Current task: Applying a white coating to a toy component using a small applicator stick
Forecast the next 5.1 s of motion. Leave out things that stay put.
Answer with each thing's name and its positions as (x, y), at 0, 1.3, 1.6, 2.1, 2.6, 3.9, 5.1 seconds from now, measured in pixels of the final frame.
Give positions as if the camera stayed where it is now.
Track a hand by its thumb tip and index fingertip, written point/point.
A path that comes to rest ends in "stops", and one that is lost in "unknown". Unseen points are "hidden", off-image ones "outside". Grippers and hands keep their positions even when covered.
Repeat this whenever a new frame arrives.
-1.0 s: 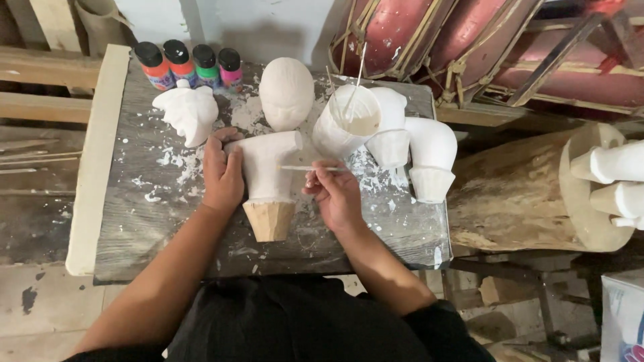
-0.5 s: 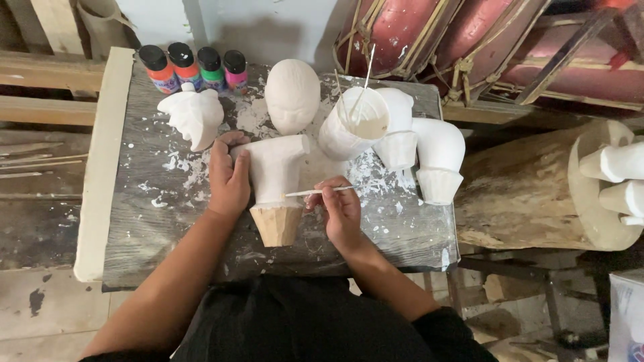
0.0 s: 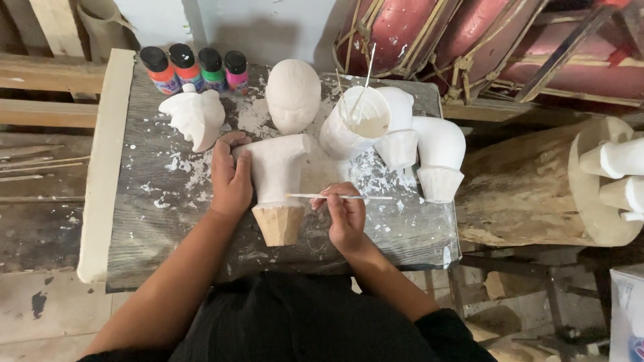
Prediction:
thin white applicator stick: (337, 196) (341, 186) (335, 186) (335, 184) (339, 182) (337, 184) (312, 180)
right hand: (330, 196)/(320, 197) (336, 184)/(329, 188) (329, 185)/(321, 187) (330, 182)/(322, 184) (332, 179)/(325, 181) (334, 184)/(325, 181) (315, 176)/(312, 179)

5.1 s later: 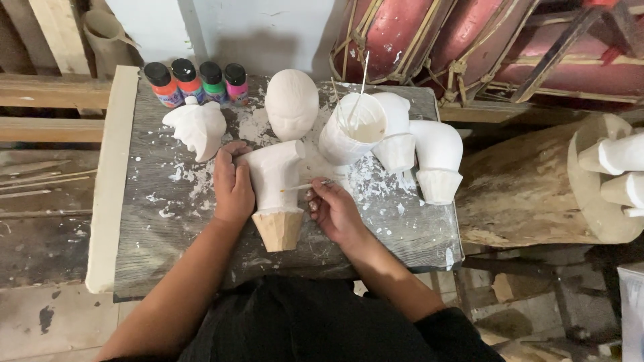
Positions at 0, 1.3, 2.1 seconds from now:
thin white applicator stick: (312, 185) (373, 160) (399, 99)
right hand: (315, 181)/(313, 184) (363, 156)/(359, 160) (390, 102)/(383, 108)

